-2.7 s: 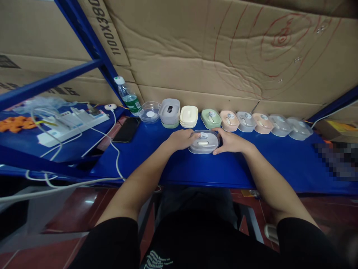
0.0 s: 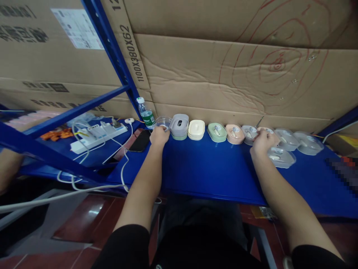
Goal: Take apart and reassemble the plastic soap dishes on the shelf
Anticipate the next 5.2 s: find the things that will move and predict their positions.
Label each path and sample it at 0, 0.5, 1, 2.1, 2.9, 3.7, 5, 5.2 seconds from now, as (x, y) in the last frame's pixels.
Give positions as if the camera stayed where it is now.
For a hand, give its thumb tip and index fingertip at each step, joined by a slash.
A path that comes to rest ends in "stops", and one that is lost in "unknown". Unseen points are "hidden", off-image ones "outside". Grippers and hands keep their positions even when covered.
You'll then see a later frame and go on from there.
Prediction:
cream soap dish base: (196, 129) (196, 129) (196, 129) (195, 128) (211, 142) (208, 159) stops
left hand: (170, 131)/(168, 130) (165, 132)/(167, 132) (166, 132)/(166, 131) (197, 140)/(199, 133) (204, 138)/(201, 136) (195, 141)/(195, 138) (198, 138)/(194, 136) (200, 140)/(196, 136)

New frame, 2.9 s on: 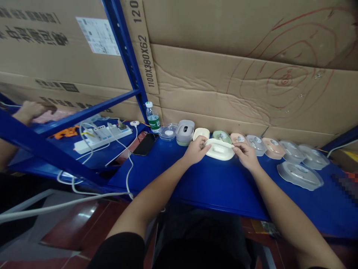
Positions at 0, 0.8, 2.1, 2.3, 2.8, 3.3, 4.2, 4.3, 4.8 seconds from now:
cream soap dish base: (220, 150) (219, 168) stops
gray slotted soap tray: (185, 131) (185, 131) (185, 131) (185, 131) (187, 128) (204, 126) (218, 156) (217, 161) (215, 164)
left hand: (210, 145)/(207, 143) (200, 147)/(199, 144) (203, 145)/(199, 142) (205, 146)/(201, 142) (188, 138)/(186, 135) (197, 134)/(192, 133) (210, 147)/(210, 149) (209, 153)/(207, 154) (207, 147)/(206, 145)
right hand: (232, 147)/(232, 147) (231, 147)/(230, 147) (224, 153)/(224, 146) (224, 153)/(224, 149) (224, 153)/(223, 150) (226, 151)/(225, 143) (226, 150)/(233, 154) (223, 155)/(232, 160) (221, 160)/(231, 164)

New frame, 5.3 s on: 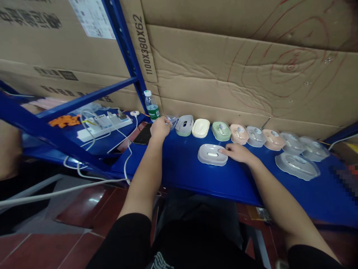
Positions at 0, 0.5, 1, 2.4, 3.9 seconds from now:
cream soap dish base: (213, 157) (213, 157) (213, 157) (211, 155) (246, 155)
gray slotted soap tray: (213, 155) (213, 155) (213, 155) (212, 153) (248, 154)
clear soap dish lid: (169, 122) (214, 133) (214, 153) (212, 151) (248, 152)
left hand: (170, 126)/(169, 124) (206, 128)/(204, 126) (206, 145)/(203, 152) (206, 140)/(201, 147) (210, 144)/(206, 141)
right hand: (219, 150)/(228, 155) (225, 140)/(225, 135) (219, 149)/(230, 157) (218, 149)/(219, 145) (211, 157)/(209, 149)

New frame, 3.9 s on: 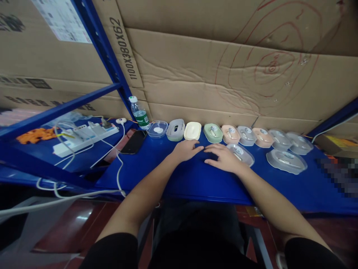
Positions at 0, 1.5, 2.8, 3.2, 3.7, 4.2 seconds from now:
cream soap dish base: (239, 157) (262, 158) stops
gray slotted soap tray: (241, 155) (263, 157) stops
clear soap dish lid: (241, 153) (264, 155) stops
cream soap dish base: (192, 131) (193, 132) (207, 159) stops
gray slotted soap tray: (176, 129) (176, 129) (176, 129) (177, 129) (178, 127) (202, 132)
left hand: (203, 147)/(199, 144) (191, 142)/(193, 139) (195, 141)/(193, 136) (178, 139)/(175, 134) (179, 138)/(175, 133) (188, 128)/(185, 127)
right hand: (205, 161)/(202, 153) (220, 142)/(220, 144) (216, 154)/(223, 158) (214, 154)/(222, 158) (214, 154)/(222, 157) (215, 146)/(218, 139)

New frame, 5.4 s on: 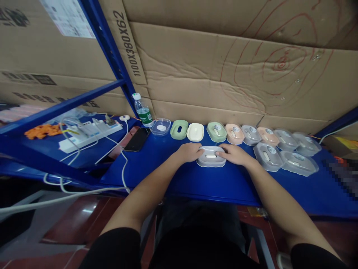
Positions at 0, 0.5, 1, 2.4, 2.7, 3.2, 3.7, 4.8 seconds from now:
cream soap dish base: (211, 158) (211, 158) (211, 158) (211, 158) (211, 158) (211, 158) (207, 159) (249, 156)
gray slotted soap tray: (211, 156) (211, 157) (211, 156) (209, 157) (209, 157) (209, 157) (207, 156) (249, 154)
clear soap dish lid: (161, 126) (161, 126) (163, 126) (211, 150) (210, 154) (209, 153) (208, 154) (249, 151)
left hand: (203, 150)/(200, 151) (168, 133)/(164, 129) (163, 132)/(162, 128) (203, 142)/(202, 146) (202, 146)/(199, 149) (203, 143)/(199, 146) (203, 139)/(196, 150) (190, 143)/(191, 139)
right hand: (216, 153)/(217, 151) (216, 152)/(216, 148) (216, 153)/(216, 150) (221, 141)/(228, 153) (217, 146)/(226, 157) (217, 148)/(223, 150) (211, 158)/(207, 150) (214, 152)/(216, 148)

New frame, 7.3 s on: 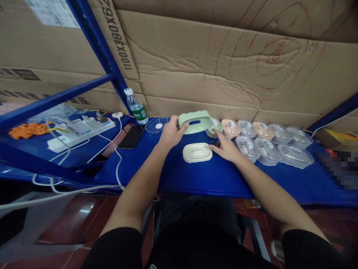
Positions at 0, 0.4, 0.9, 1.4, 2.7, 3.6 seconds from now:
green slotted soap tray: (194, 122) (199, 139) (199, 149) stops
clear soap dish lid: (157, 125) (157, 125) (157, 125) (157, 125) (203, 134) (199, 145)
left hand: (187, 125)/(182, 123) (190, 135)/(188, 133) (194, 149)/(187, 152) (195, 142)/(187, 144) (192, 127)/(195, 126) (195, 134)/(190, 143)
right hand: (209, 146)/(212, 128) (208, 151)/(208, 130) (209, 156)/(205, 136) (208, 160)/(204, 147) (212, 143)/(214, 128) (208, 155)/(216, 150)

